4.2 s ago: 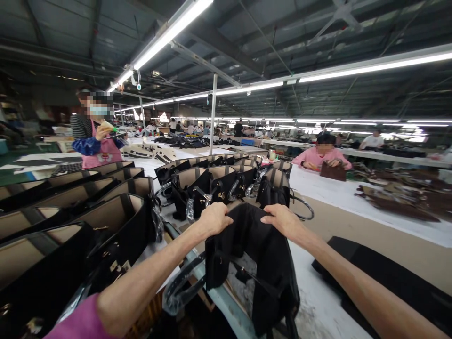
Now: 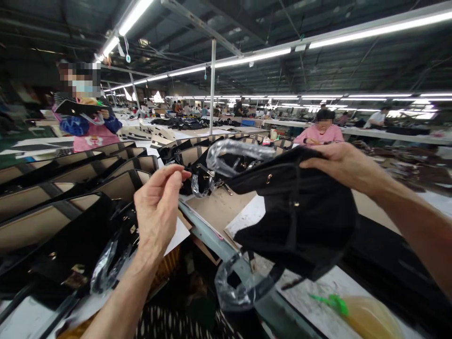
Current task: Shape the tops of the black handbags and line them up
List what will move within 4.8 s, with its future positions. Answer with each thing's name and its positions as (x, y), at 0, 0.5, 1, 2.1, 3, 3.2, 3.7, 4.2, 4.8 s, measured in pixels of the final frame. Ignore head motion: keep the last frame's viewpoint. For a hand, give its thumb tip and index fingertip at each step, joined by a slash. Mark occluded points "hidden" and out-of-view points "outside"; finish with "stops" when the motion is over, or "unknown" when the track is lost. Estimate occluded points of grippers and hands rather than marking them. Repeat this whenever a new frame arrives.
black handbag with beige interior: (300, 215) (255, 208) (236, 221) (243, 224) (245, 225) (246, 225) (243, 221) stops
left hand: (188, 176)/(192, 171) (221, 207)/(217, 194) (210, 187)/(214, 186) (234, 193)/(247, 183) (239, 187)/(238, 189) (240, 187)/(237, 189) (235, 186)/(242, 181) (235, 185)/(241, 188) (236, 186)/(241, 189)
right hand: (296, 164)/(296, 167) (279, 189)/(286, 198) (261, 240)/(270, 248) (273, 201)/(267, 198) (275, 203)/(276, 190) (273, 197)/(271, 194) (275, 192)/(271, 194) (276, 192)/(273, 192) (268, 191)/(270, 194)

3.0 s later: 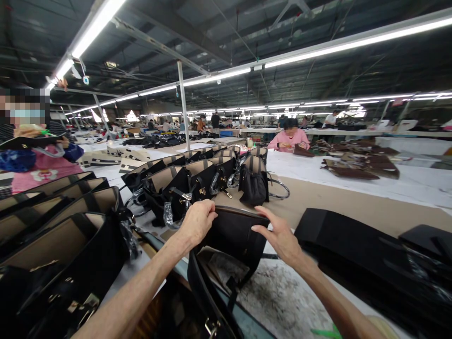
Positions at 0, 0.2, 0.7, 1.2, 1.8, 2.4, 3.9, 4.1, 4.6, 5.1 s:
black handbag with beige interior: (226, 264) (227, 264) (223, 259) (223, 255) (224, 255) (220, 257) (237, 268) (237, 267) (238, 264) (240, 267)
left hand: (215, 214)/(213, 218) (215, 214)/(212, 217) (210, 215)/(217, 207) (209, 213)/(217, 215) (210, 214)/(217, 217) (208, 213)/(215, 214) (219, 218)/(223, 211) stops
right hand: (256, 226)/(256, 209) (253, 220)/(250, 215) (254, 214)/(251, 215) (255, 212)/(253, 212) (248, 213)/(250, 215) (218, 210)/(226, 215) (226, 209)/(222, 211) (223, 211)/(223, 215) (226, 206)/(227, 211) (220, 210)/(223, 210)

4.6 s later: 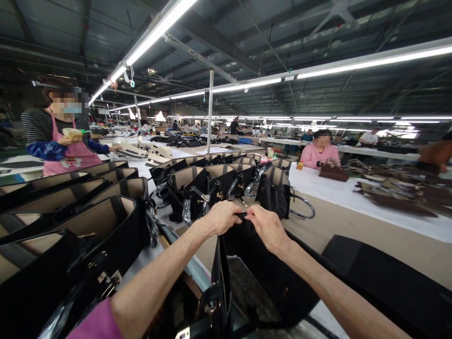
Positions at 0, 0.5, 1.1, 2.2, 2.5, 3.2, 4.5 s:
black handbag with beige interior: (258, 278) (258, 282) (251, 291) (246, 292) (245, 291) (245, 294) (246, 282)
left hand: (240, 222)/(240, 222) (244, 216)/(243, 221) (209, 263)/(206, 232) (205, 256)/(209, 241) (206, 255)/(210, 242) (210, 246)/(214, 238) (228, 223)/(228, 223)
right hand: (249, 214)/(249, 220) (242, 217)/(244, 218) (244, 214)/(251, 219) (232, 228)/(224, 223) (231, 227)/(224, 226) (229, 226)/(230, 233) (249, 221)/(247, 201)

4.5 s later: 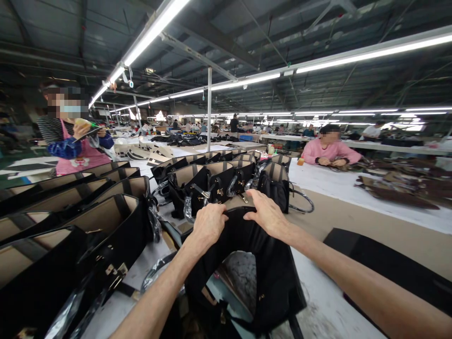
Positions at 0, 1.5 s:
black handbag with beige interior: (244, 271) (254, 270)
left hand: (226, 217)/(226, 217) (244, 213)/(240, 209)
right hand: (247, 215)/(245, 196) (259, 221)/(255, 210)

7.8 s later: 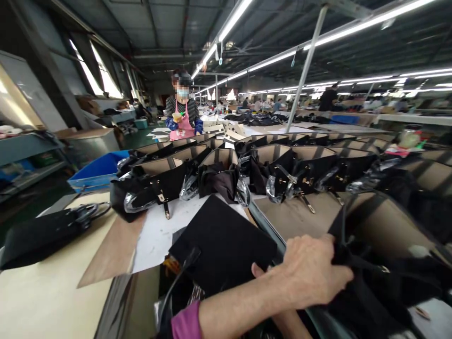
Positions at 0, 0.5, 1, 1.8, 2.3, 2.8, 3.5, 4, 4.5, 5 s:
black handbag with beige interior: (388, 264) (376, 254) (377, 266) (381, 252) (394, 257) (377, 259) (380, 263) outside outside (445, 338)
left hand: (347, 273)/(334, 259) (339, 261)/(325, 252) (326, 244)/(322, 237) (344, 251)/(328, 247) (369, 297)/(350, 271) (348, 307)/(330, 264) (420, 240)/(436, 243) (399, 250)/(392, 238) (365, 234)/(378, 236) (369, 225)/(364, 228)

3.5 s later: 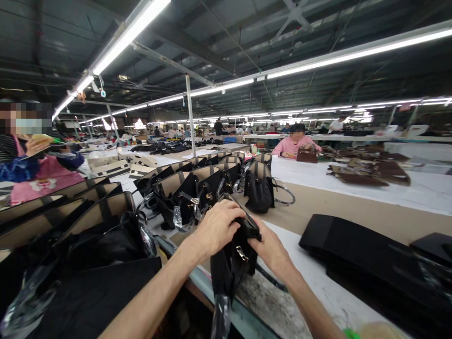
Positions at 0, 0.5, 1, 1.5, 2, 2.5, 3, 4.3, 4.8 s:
black handbag with beige interior: (234, 252) (265, 280) (264, 284) (262, 283) (259, 281) (260, 279) (257, 277) (253, 279) (248, 282)
left hand: (238, 226)/(246, 223) (239, 236)/(236, 228) (225, 234)/(232, 231) (226, 226)/(223, 230) (222, 224)/(218, 227) (221, 222)/(218, 225) (219, 222)/(217, 224) (214, 221)/(215, 223) (209, 219)/(212, 214)
right hand: (253, 239)/(246, 220) (273, 239)/(257, 226) (271, 240)/(260, 230) (266, 230)/(260, 225) (261, 224)/(257, 225) (256, 221)/(252, 222) (254, 221)/(252, 224) (220, 222)/(222, 224) (217, 222)/(214, 222)

